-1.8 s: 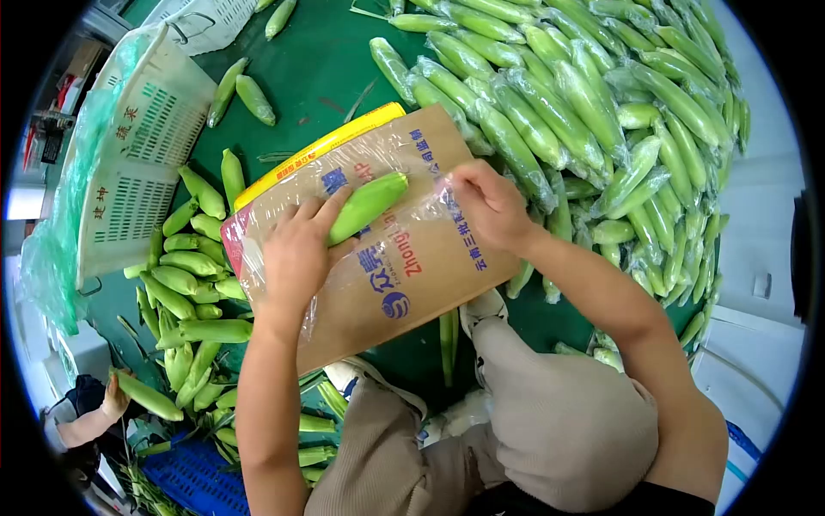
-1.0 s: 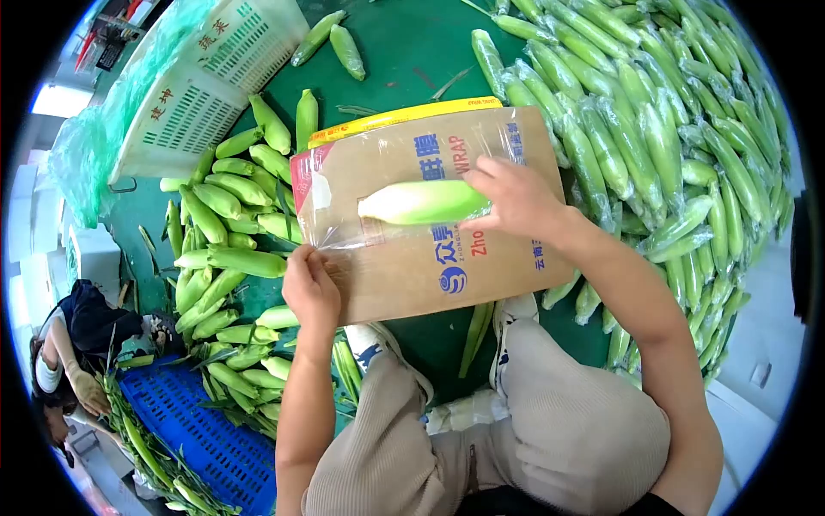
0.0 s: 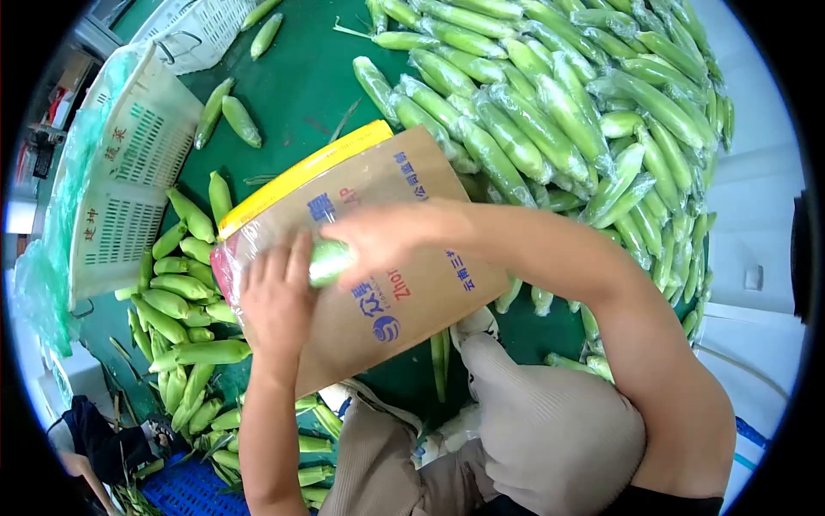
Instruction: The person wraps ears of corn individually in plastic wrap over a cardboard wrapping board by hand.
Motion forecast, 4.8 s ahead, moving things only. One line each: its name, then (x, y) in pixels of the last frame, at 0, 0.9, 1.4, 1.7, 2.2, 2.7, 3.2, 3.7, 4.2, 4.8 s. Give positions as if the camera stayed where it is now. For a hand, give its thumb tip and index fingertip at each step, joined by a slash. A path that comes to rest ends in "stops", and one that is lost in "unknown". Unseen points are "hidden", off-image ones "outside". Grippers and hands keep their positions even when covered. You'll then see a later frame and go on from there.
green ear of corn: (322, 263) (367, 416) (531, 108) hidden hidden hidden hidden hidden hidden hidden
green ear of corn: hidden hidden (274, 403) (274, 403) (215, 445) (344, 245) (300, 249) (331, 245) (325, 229) (334, 327)
clear plastic wrap: (329, 219) (325, 261) (325, 261) (325, 261) (325, 261) (345, 243) (309, 265) (323, 250) stops
left hand: (303, 277)/(303, 234) (343, 439)/(333, 402) (238, 390)/(227, 378) (261, 410)/(259, 390) (250, 465)/(218, 433) (311, 275)/(314, 233) (263, 326)/(258, 316) (281, 335)/(270, 323) (299, 319)/(259, 303) (353, 358)/(328, 331)
right hand: (346, 292)/(340, 248) (427, 429)/(375, 390) (513, 162)/(525, 115) (573, 133)/(576, 110) (458, 271)/(415, 250) (437, 225)/(432, 211) (359, 253)/(328, 215) (376, 263)/(358, 218) (358, 243)/(354, 207) (390, 330)/(360, 290)

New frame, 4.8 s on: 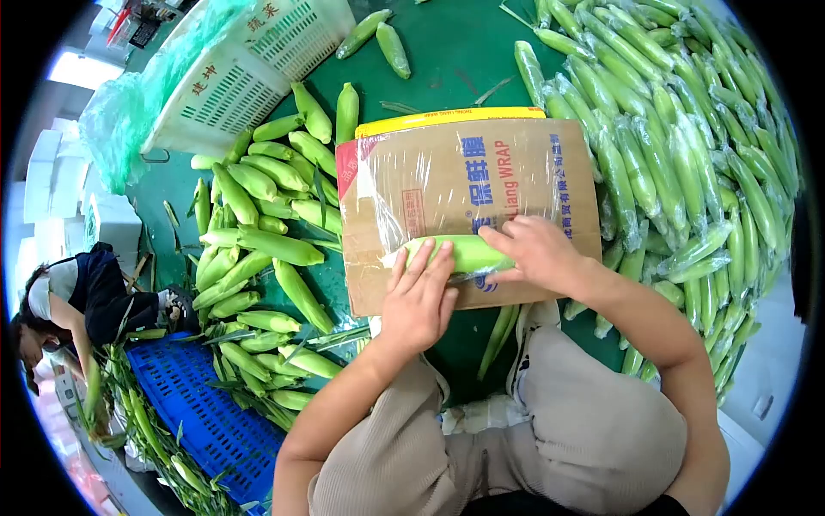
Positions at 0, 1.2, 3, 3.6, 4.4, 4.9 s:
green ear of corn: (454, 254) (485, 245) (730, 134) hidden hidden hidden
green ear of corn: (303, 295) (303, 295) (288, 282) (415, 172) (459, 170) (464, 209)
clear plastic wrap: (445, 187) (438, 171) (450, 188) (450, 188) (451, 181) (441, 178)
left hand: (456, 291)/(448, 254) (450, 273)/(457, 238) (312, 287)/(280, 285) (382, 212)/(378, 154) (459, 183)/(468, 140) (368, 227)/(366, 208)
right hand: (494, 281)/(486, 232) (458, 204)/(423, 189) (728, 166)/(733, 144) (575, 239)/(556, 226) (488, 202)/(485, 147) (518, 229)/(507, 182)

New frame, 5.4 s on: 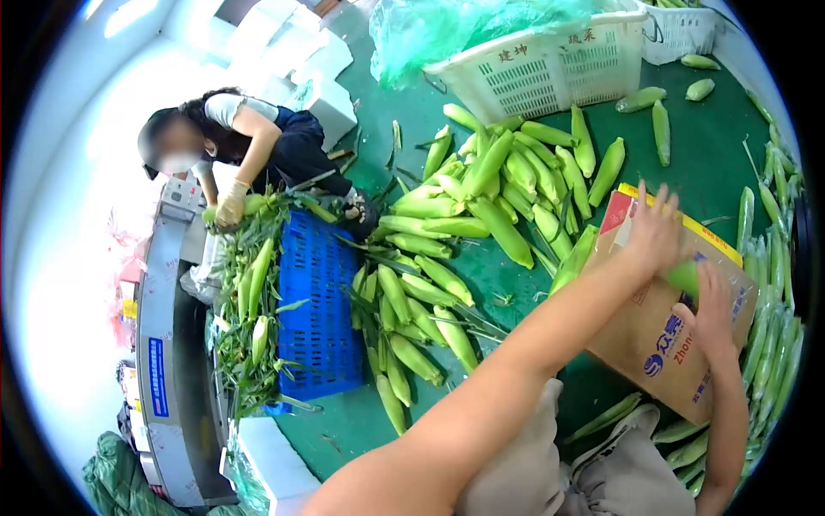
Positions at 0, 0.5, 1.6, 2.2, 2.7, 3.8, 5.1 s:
green ear of corn: (679, 275) (685, 317) (624, 427) (745, 401) hidden hidden hidden
green ear of corn: (455, 338) (455, 338) (455, 338) (455, 338) (455, 338) (484, 312) (694, 281)
clear plastic wrap: (670, 258) (672, 269) (675, 286) (675, 286) (675, 286) (675, 286) (668, 263)
left hand: (687, 259)/(679, 218) (671, 315)/(685, 300) (594, 429)/(610, 404) (677, 479)/(699, 488) (485, 360)/(480, 348) (508, 349)/(488, 296) (623, 270)/(625, 263)
right hand: (687, 306)/(704, 270) (697, 301)/(693, 283) (632, 453)/(636, 399) (715, 460)/(732, 401) unknown

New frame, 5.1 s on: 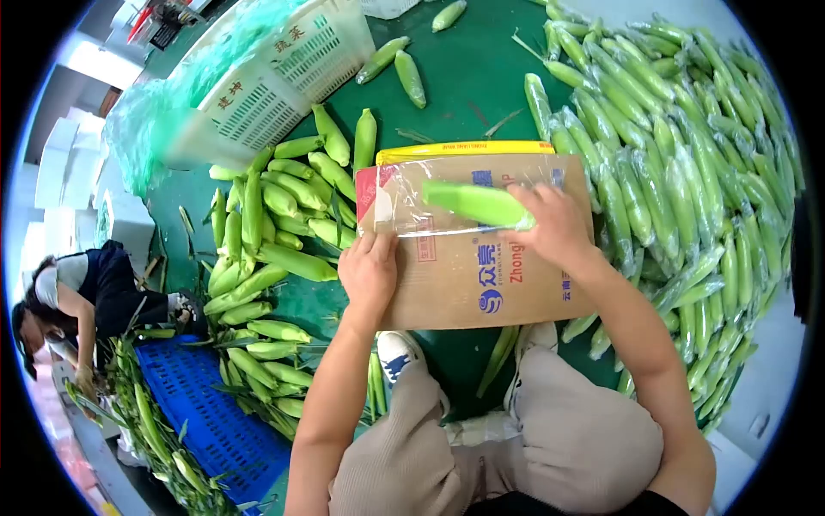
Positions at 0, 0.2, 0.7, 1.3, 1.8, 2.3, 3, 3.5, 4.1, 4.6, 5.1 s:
green ear of corn: (480, 204) (472, 260) (468, 197) (500, 267) (485, 305) (459, 374) (553, 238) (729, 176) hidden hidden hidden
green ear of corn: (298, 262) (298, 262) (298, 262) (298, 262) (298, 262) (298, 262) (298, 262) (298, 262) (298, 262) (313, 268) (500, 218)
clear plastic wrap: (451, 200) (456, 214) (460, 183) (455, 204) (448, 218) (462, 224) (462, 224) (462, 224) (462, 224) (462, 224) (480, 224)
left hand: (391, 244)/(389, 237) (415, 260)/(414, 249) (444, 157)/(439, 126) (471, 265)/(474, 243) (472, 341)/(469, 319) (446, 398)/(461, 360) (527, 331)/(548, 310) (319, 295)/(310, 290) (311, 261)/(311, 270) (316, 263)/(313, 266) (453, 237)/(474, 191)
right hand: (507, 242)/(509, 195) (507, 289)/(499, 241) (488, 230)/(478, 171) (500, 255)/(493, 240) (480, 255)/(459, 209) (488, 404)/(472, 358) (562, 257)/(546, 241) (720, 197)/(731, 181) (530, 313)/(527, 295) (522, 327)/(518, 301) (547, 269)/(543, 255)

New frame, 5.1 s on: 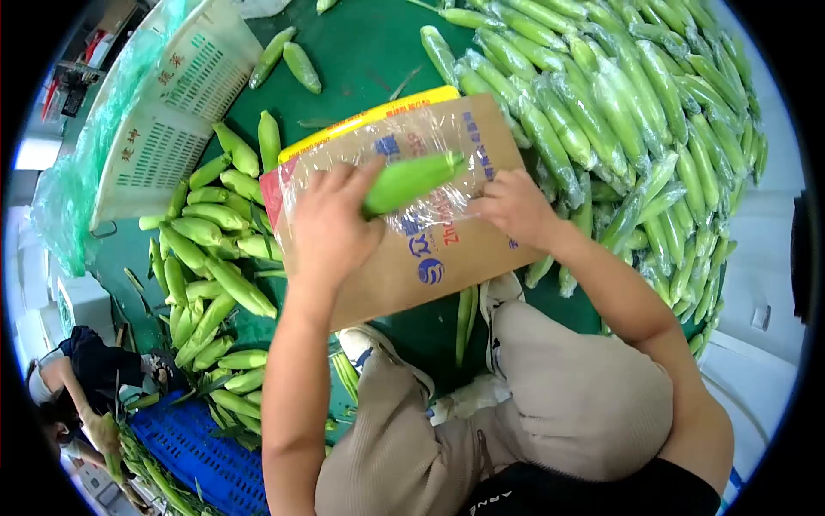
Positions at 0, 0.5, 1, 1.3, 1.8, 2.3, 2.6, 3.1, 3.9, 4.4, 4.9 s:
green ear of corn: (402, 183) (383, 171) (352, 174) (366, 211) (381, 223) (367, 200) (414, 232) (430, 281) (407, 327) (414, 184) hidden
green ear of corn: hidden hidden (215, 326) (215, 326) (215, 326) (215, 326) (215, 326) (215, 326) (215, 326) (215, 326) (234, 309)
clear plastic wrap: (400, 193) (371, 192) (352, 184) (351, 190) (347, 186) (344, 176) (355, 189) (369, 202) (360, 201) stops
left hand: (362, 218)/(369, 162) (372, 192)/(371, 151) (315, 253)/(304, 232) (287, 252)/(284, 244) (372, 183)/(344, 150) (392, 225)/(399, 191) (403, 249)/(402, 212) (422, 316)/(411, 281) (399, 342)/(390, 301) (489, 334)/(501, 313) (263, 331)/(231, 326)
right hand: (482, 221)/(474, 207) (409, 157)/(406, 143) (404, 190)/(395, 144) (421, 232)/(418, 186) (425, 230)/(403, 182) (441, 217)/(407, 167) (450, 196)/(405, 165) (413, 216)/(380, 175) (477, 348)/(453, 293) (480, 233)/(443, 232) (613, 237)/(624, 215)

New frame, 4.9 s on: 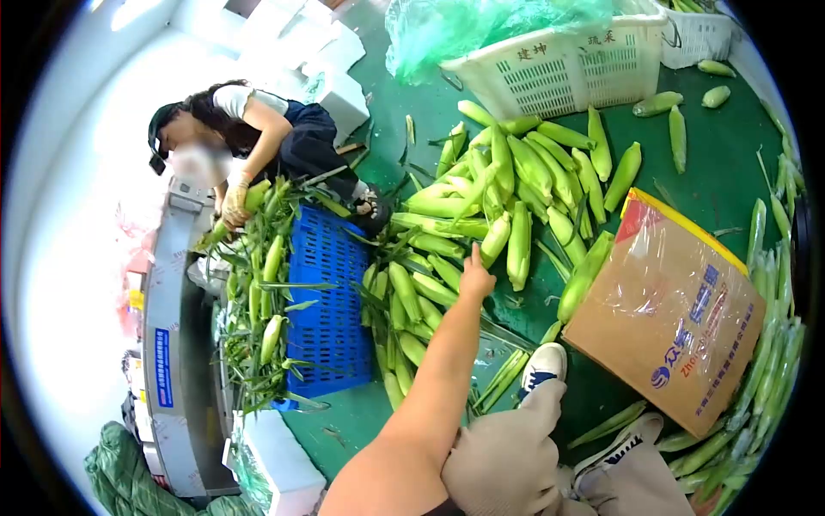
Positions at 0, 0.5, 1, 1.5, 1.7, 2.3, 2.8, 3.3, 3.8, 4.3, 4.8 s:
green ear of corn: (494, 241) (507, 262) (700, 292) (693, 276) (707, 280) (707, 278) (692, 325) (625, 438) (624, 426) (739, 350) hidden
clear plastic wrap: (670, 290) (670, 290) (689, 301) (657, 278) (665, 274) (694, 256) (677, 284) (646, 322) (661, 304) stops
left hand: (494, 278)/(475, 247) (518, 273)/(503, 248) (682, 287)/(705, 274) (642, 314)/(655, 268) (628, 282)/(634, 270) (711, 239)/(711, 207) (674, 332)/(703, 300) (600, 450)/(610, 430) (598, 425)/(630, 393) (680, 432)/(690, 432) (529, 261)/(511, 252)
right hand: (710, 475)/(728, 467) (709, 418)/(727, 398) (727, 356)/(728, 350) (686, 317)/(706, 274) (699, 328)/(722, 289) (708, 304)/(723, 270) (687, 347)/(702, 305) (672, 334)/(681, 289) (622, 462)/(630, 418) (733, 398)/(718, 363) (722, 441)/(743, 429)

